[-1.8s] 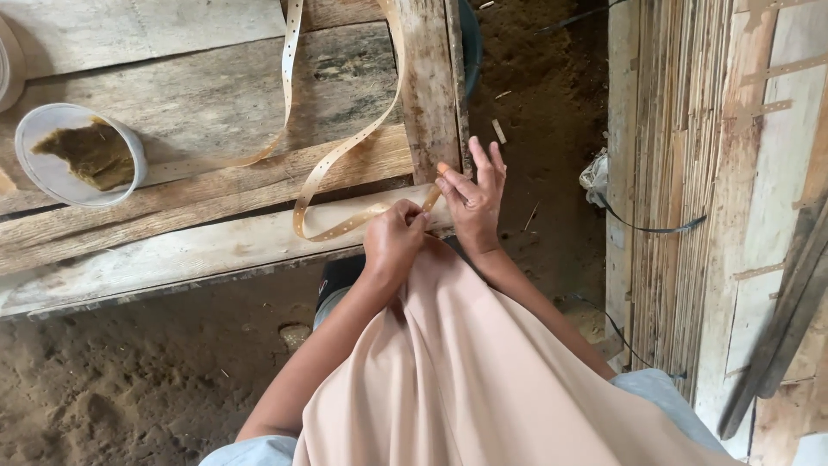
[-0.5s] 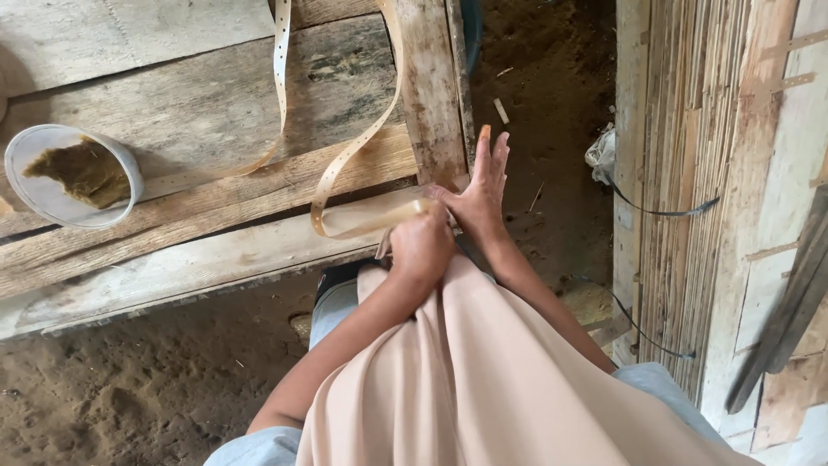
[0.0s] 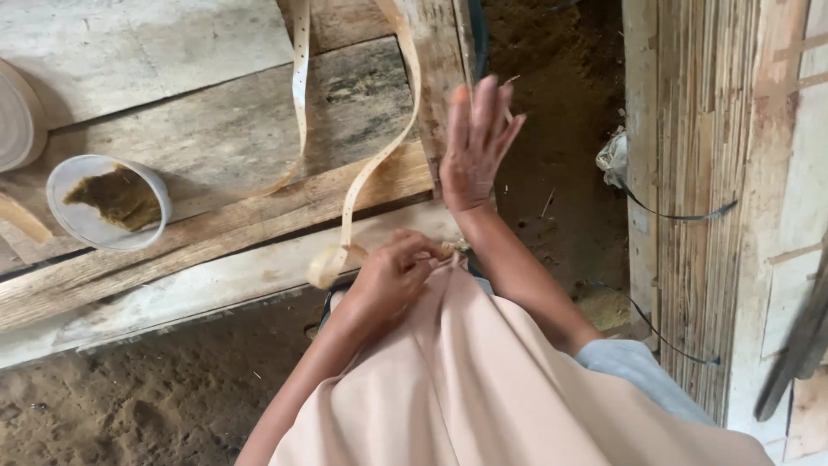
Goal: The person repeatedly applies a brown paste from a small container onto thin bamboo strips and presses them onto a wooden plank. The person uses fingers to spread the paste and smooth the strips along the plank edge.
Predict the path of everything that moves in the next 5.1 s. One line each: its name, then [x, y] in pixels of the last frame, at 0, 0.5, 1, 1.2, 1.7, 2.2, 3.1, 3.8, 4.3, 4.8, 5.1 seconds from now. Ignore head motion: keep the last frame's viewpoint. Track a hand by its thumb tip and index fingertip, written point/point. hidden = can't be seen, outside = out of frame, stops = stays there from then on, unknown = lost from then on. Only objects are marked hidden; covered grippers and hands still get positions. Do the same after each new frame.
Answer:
long perforated tan tape strip: [375, 162] [378, 151] [237, 221] [245, 174] [216, 185] [91, 162] [123, 64] [113, 68] [103, 69] [117, 70] [124, 64]
left hand: [435, 260]/[442, 253] [360, 241]/[361, 213] [79, 282]/[39, 269] [40, 274]/[8, 271] [85, 235]/[60, 227] outside [108, 238]/[23, 196] [47, 207]/outside [55, 211]/outside [48, 203]/outside [53, 201]/[3, 179]
right hand: [477, 113]/[466, 88] [419, 160]/[417, 142] [287, 219]/[267, 199] [275, 138]/[259, 128] [115, 252]/[98, 194] [120, 258]/[122, 189] [110, 208]/[87, 197] [97, 222]/[65, 210] [95, 197]/[51, 186] [96, 168]/[67, 180] [68, 180]/[22, 160]

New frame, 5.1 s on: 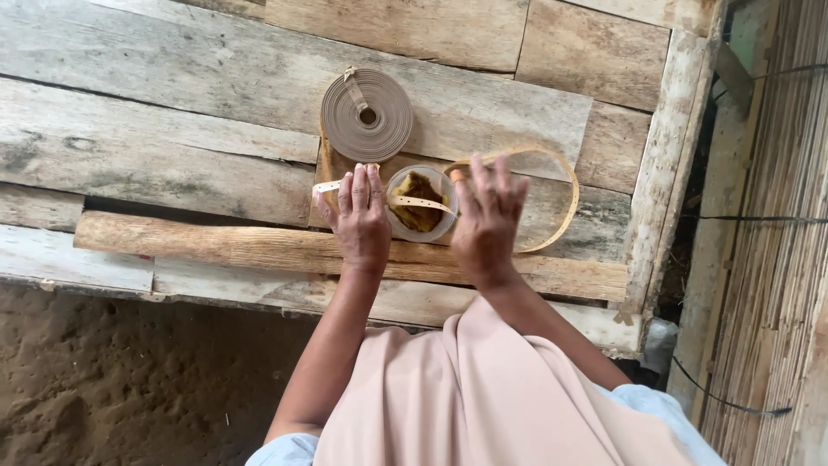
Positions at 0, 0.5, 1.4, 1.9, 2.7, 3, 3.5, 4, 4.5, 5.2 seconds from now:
long perforated tan tape strip: [520, 149] [513, 147] [424, 234] [415, 234] [460, 260] [479, 260] [448, 259] [498, 368] [482, 250] [646, 216]
left hand: [374, 196]/[373, 171] [349, 182]/[349, 157] [415, 242]/[388, 106] [421, 266]/[328, 140] [463, 292]/[451, 199] [496, 315]/[470, 247] [447, 322]/[361, 232] [501, 456]/[468, 361] [468, 266]/[392, 155] [593, 179]/[540, 88]
right hand: [468, 198]/[454, 175] [386, 236]/[401, 203] [435, 249]/[431, 204] [444, 180]/[426, 185] [438, 191]/[433, 172] [435, 190]/[435, 184] [408, 223]/[402, 220] [350, 262]/[303, 246] [495, 250]/[466, 283] [675, 236]/[661, 246]

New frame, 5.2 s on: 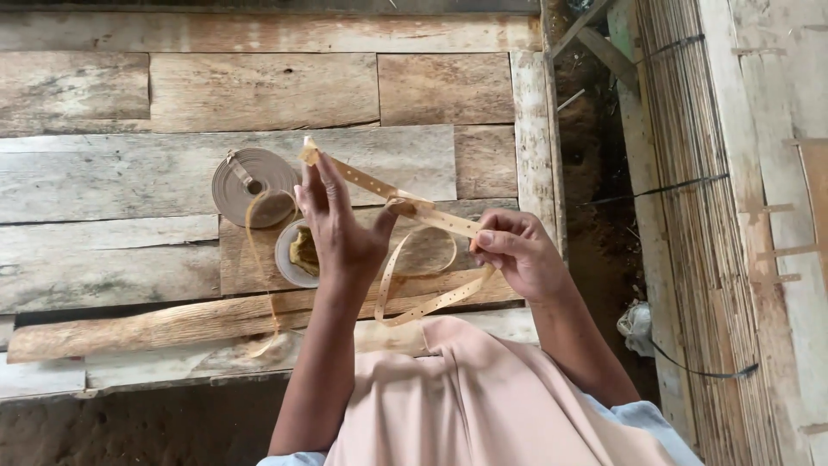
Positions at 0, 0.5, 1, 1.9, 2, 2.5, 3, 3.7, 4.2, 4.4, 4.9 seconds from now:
long perforated tan tape strip: [453, 224] [514, 211] [527, 198] [514, 168] [513, 169] [510, 171] [521, 180] [555, 201] [574, 182] [568, 175] [533, 143]
left hand: [407, 203]/[321, 144] [467, 212]/[386, 151] [513, 207]/[462, 137] [484, 180]/[485, 100] [491, 179]/[487, 98] [490, 183]/[482, 102] [473, 177]/[462, 95] [541, 238]/[556, 135] [560, 218]/[521, 154] [536, 198]/[503, 139] [386, 39]/[372, 31]
right hand: [481, 235]/[479, 245] [562, 190]/[546, 201] [538, 203]/[544, 200] [532, 188]/[537, 171] [510, 200]/[524, 177] [512, 197]/[518, 170] [550, 208]/[535, 186] [579, 159]/[574, 150] [608, 158]/[611, 146] [620, 164]/[621, 150] [595, 187]/[588, 178]

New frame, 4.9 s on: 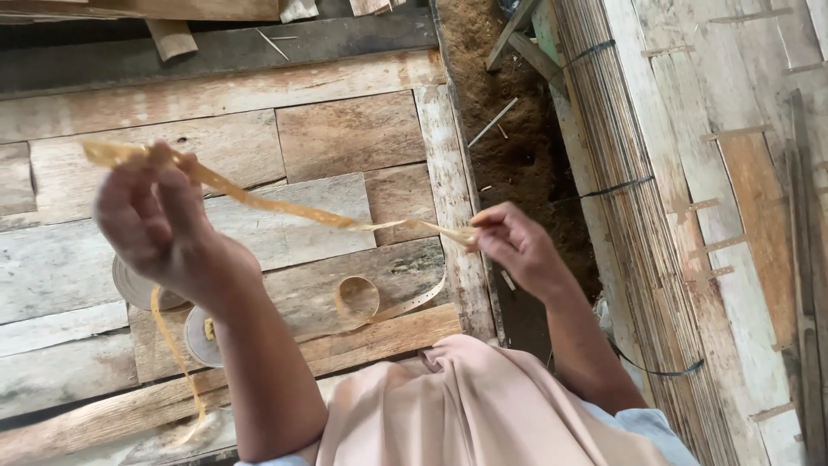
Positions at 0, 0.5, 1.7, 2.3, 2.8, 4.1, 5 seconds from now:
long perforated tan tape strip: [388, 225] [404, 219] [506, 257] [537, 255] [470, 188] [431, 170] [433, 180]
left hand: [170, 174]/[144, 174] [210, 137]/[179, 144] [392, 220]/[418, 184] [584, 181]/[589, 184] [437, 34]/[436, 22] [414, 85]/[409, 86] [420, 97]/[418, 76]
right hand: [483, 240]/[475, 232] [456, 273]/[435, 276] [510, 271]/[509, 276] [509, 282]/[502, 284] [485, 272]/[472, 277] [438, 222]/[435, 231] [434, 207]/[431, 218]

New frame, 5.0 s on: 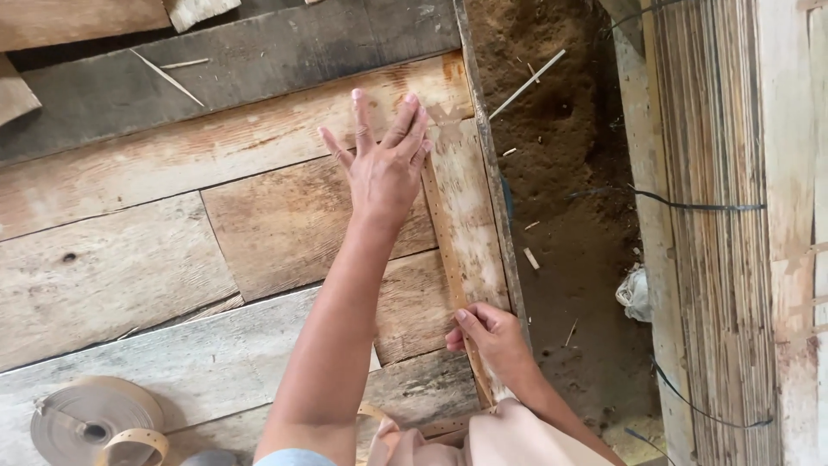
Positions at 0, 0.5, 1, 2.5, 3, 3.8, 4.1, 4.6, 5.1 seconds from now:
long perforated tan tape strip: [455, 285] [454, 276] [458, 289] [473, 353] [479, 371] [487, 386] [487, 397] [490, 397] [500, 427]
left hand: [431, 147]/[425, 109] [444, 184]/[425, 111] [451, 216]/[442, 165] [467, 283]/[460, 236] [474, 308]/[465, 253] [471, 449]/[467, 429] [464, 449]/[470, 434] [459, 437]/[457, 434] outside
right hand: [457, 315]/[452, 328] [459, 315]/[452, 328] [458, 314]/[451, 325] [475, 382]/[466, 382] [479, 406]/[474, 413] [489, 413]/[485, 414] [491, 430]/[491, 407] [489, 427]/[491, 407] [504, 449]/[500, 424]

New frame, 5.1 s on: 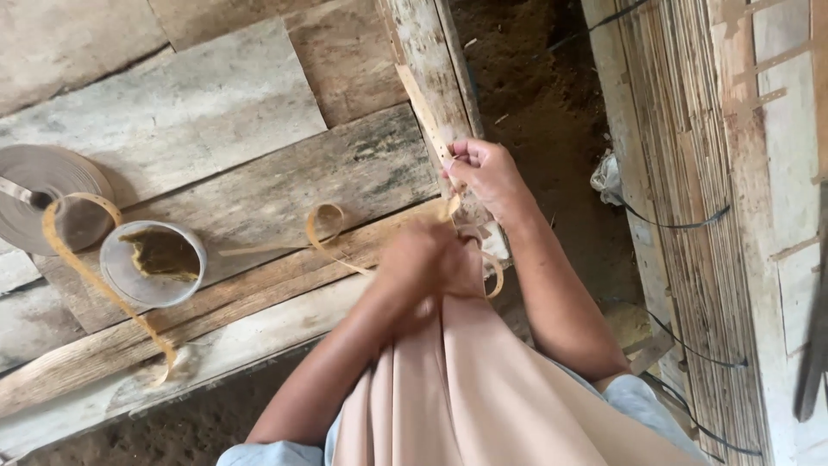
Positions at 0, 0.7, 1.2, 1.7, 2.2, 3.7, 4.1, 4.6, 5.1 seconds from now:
long perforated tan tape strip: [440, 149] [450, 186] [460, 191] [454, 203] [461, 209] [456, 207] [458, 216] [464, 231] [466, 233]
left hand: [462, 252]/[450, 248] [467, 220]/[444, 194] [462, 211]/[445, 186] [453, 214]/[433, 186] [414, 191]/[409, 145] [435, 119]/[411, 63] [503, 340]/[497, 336] [438, 223]/[447, 199] [442, 203]/[446, 170]
right hand: [446, 167]/[441, 153] [455, 162]/[449, 156] [484, 219]/[460, 238] [477, 256]/[477, 268] [481, 259]/[482, 273] [473, 255]/[475, 268] [474, 255]/[473, 260] [474, 254]/[474, 267] [476, 256]/[478, 271]

